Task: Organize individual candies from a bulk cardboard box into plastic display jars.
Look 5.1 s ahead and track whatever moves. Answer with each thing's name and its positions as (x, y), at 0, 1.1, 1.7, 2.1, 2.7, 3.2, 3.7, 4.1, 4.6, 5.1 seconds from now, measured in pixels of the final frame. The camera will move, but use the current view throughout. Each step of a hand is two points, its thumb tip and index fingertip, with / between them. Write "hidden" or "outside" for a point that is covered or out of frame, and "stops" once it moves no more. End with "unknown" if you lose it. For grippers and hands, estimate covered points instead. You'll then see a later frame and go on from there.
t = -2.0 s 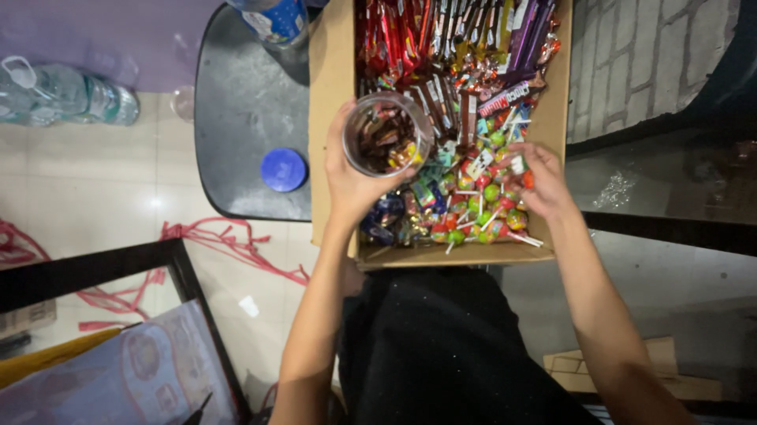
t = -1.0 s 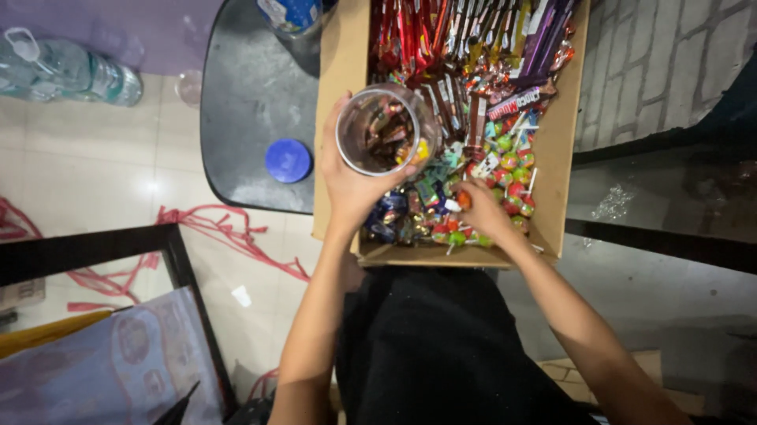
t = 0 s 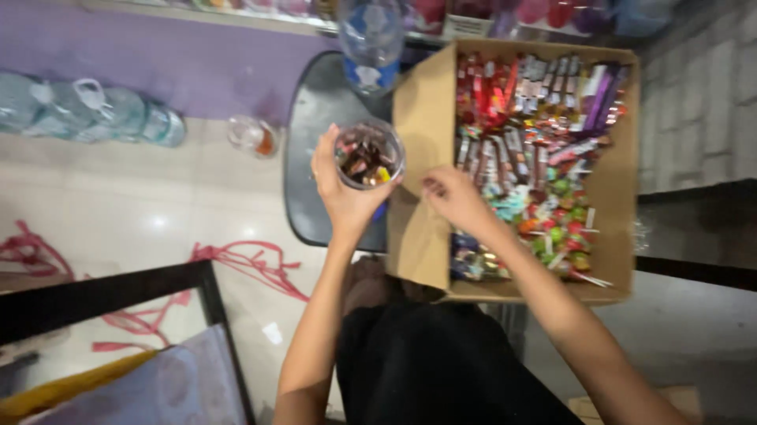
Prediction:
clear Kopiko candy jar: (367, 157) (340, 179) (346, 175) (347, 171) (420, 15) outside hidden hidden hidden hidden
blue Kopiko jar lid: (380, 211) (350, 171) (360, 169) (356, 162) outside hidden hidden hidden hidden hidden
left hand: (396, 177)/(334, 131) (380, 199)/(345, 148) (389, 200)/(334, 144) (380, 183)/(346, 142) (449, 13)/outside outside unknown
right hand: (428, 190)/(426, 179) (370, 202)/(337, 159) (363, 177)/(385, 156) (360, 193)/(369, 136) (448, 116)/outside outside outside outside outside outside

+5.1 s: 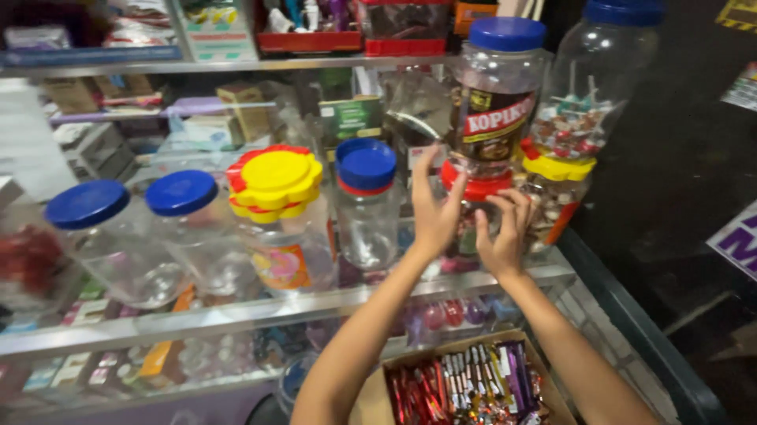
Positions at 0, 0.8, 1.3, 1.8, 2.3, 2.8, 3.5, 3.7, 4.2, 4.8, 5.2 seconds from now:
dark blue spare lid: (365, 162) (377, 171) (416, 223) (396, 257) (398, 269) (398, 269) hidden hidden hidden hidden hidden
clear unlabelled plastic jar: (368, 224) (393, 233) (404, 281) (385, 359) (378, 396) outside outside outside outside outside outside
red screw lid: (365, 188) (378, 220) (387, 244) (364, 300) (363, 334) outside outside outside outside outside outside
left hand: (462, 178)/(432, 149) (395, 235)/(353, 192) (420, 310)/(345, 257) (394, 386)/(319, 307) outside/(318, 339) outside outside outside outside outside outside
right hand: (474, 212)/(490, 195) (369, 196)/(382, 162) (410, 246)/(422, 217) (410, 281)/(408, 253) (399, 309)/(377, 290) outside outside outside outside outside outside

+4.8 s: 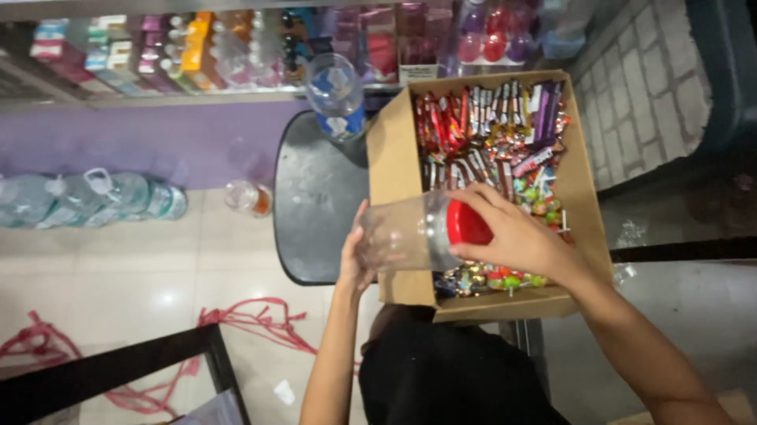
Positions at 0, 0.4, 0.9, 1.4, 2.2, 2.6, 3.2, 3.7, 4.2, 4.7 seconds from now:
clear unlabelled plastic jar: (405, 233) (383, 241) (355, 232) (304, 243) (295, 263) (350, 260) (389, 236) (409, 229) (404, 229) (395, 227)
red screw lid: (467, 224) (429, 232) (395, 221) (362, 200) (343, 220) stops
orange wrapped candy: hidden hidden hidden hidden (486, 243) (486, 243) (486, 243) (515, 253) hidden hidden
left hand: (359, 230)/(367, 201) (343, 230)/(365, 213) (314, 232)/(330, 209) (259, 267)/(280, 238) (248, 288)/(269, 254) (318, 266)/(308, 240) (414, 279)/(350, 217) (443, 267)/(366, 218) (440, 264)/(358, 226) (432, 258)/(349, 224)
right hand: (455, 253)/(448, 190) (457, 272)/(401, 235) (390, 271)/(377, 180) (358, 230)/(348, 177) (331, 201)/(327, 192) (378, 241)/(360, 222) (490, 273)/(497, 236) (502, 262)/(504, 241) (495, 269)/(494, 271) (489, 289)/(503, 282)

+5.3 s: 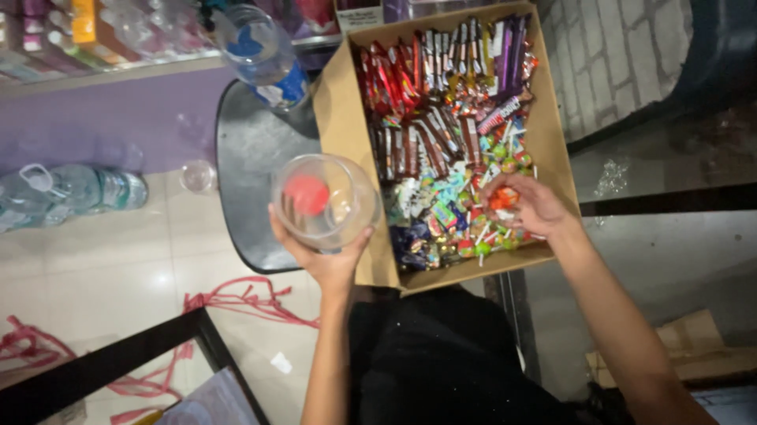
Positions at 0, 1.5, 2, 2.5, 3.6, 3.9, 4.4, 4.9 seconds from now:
clear unlabelled plastic jar: (324, 203) outside outside outside outside outside (195, 114) (376, 207)
orange wrapped candy: (503, 198) outside outside hidden hidden hidden hidden hidden
left hand: (371, 227)/(269, 207) outside outside outside outside outside (200, 165)/(128, 40) (390, 258)/(341, 176)
right hand: (511, 178)/(494, 195) outside outside outside outside outside (219, 122)/(191, 59) (403, 237)/(393, 205)

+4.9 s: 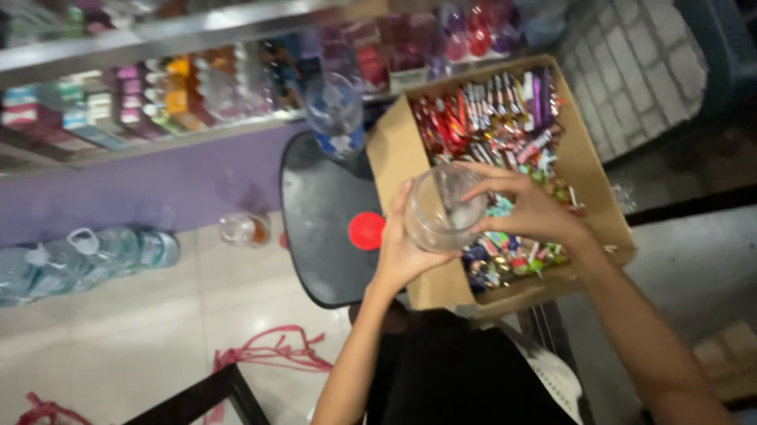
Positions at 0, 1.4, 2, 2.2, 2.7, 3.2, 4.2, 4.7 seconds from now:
clear unlabelled plastic jar: (445, 209) (492, 209) (477, 216) (480, 214) (486, 222) (471, 219) stops
gold and black wrapped candy: hidden (529, 188) (481, 219) (478, 215) stops
dark blue candy packet: hidden hidden hidden hidden hidden hidden (499, 183) (463, 230)
left hand: (460, 260)/(409, 183) (519, 229)/(456, 219) (512, 229)/(446, 229) (512, 230)/(450, 228) (514, 239)/(460, 233) (503, 233)/(441, 231) (506, 233)/(441, 235) (503, 234)/(436, 236)
right hand: (476, 235)/(464, 204) (542, 176)/(539, 163) (517, 231)/(494, 227) (514, 241)/(484, 229) (530, 170)/(518, 148) (492, 196)/(486, 188) (517, 194)/(496, 168) (493, 246)/(475, 233)

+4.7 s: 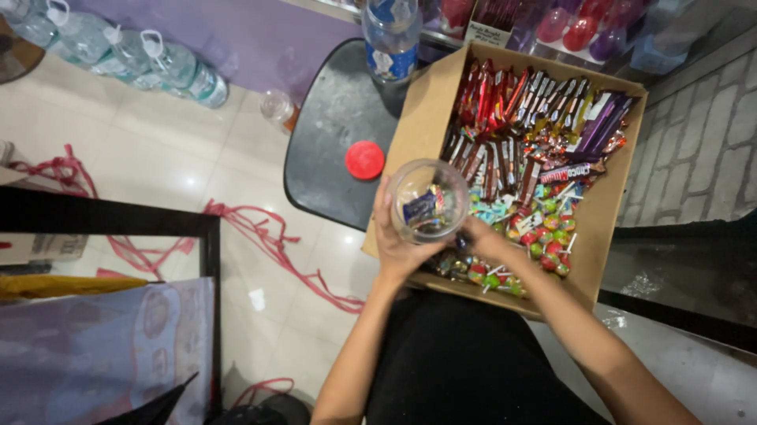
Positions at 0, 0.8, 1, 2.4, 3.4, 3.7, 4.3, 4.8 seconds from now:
dark blue candy packet: hidden (519, 172) (459, 197) hidden hidden hidden hidden hidden
pink and gold wrapped candy: hidden hidden hidden (457, 199) (434, 193) hidden hidden hidden
dark blue candy packet: hidden hidden hidden hidden (473, 222) (505, 182) hidden hidden
right hand: (454, 249)/(446, 228) (540, 167)/(547, 158) (487, 196)/(492, 188) (463, 212)/(468, 189) (469, 231)/(475, 214) (504, 188)/(510, 178) (484, 222)/(485, 210) (487, 240)/(490, 229)

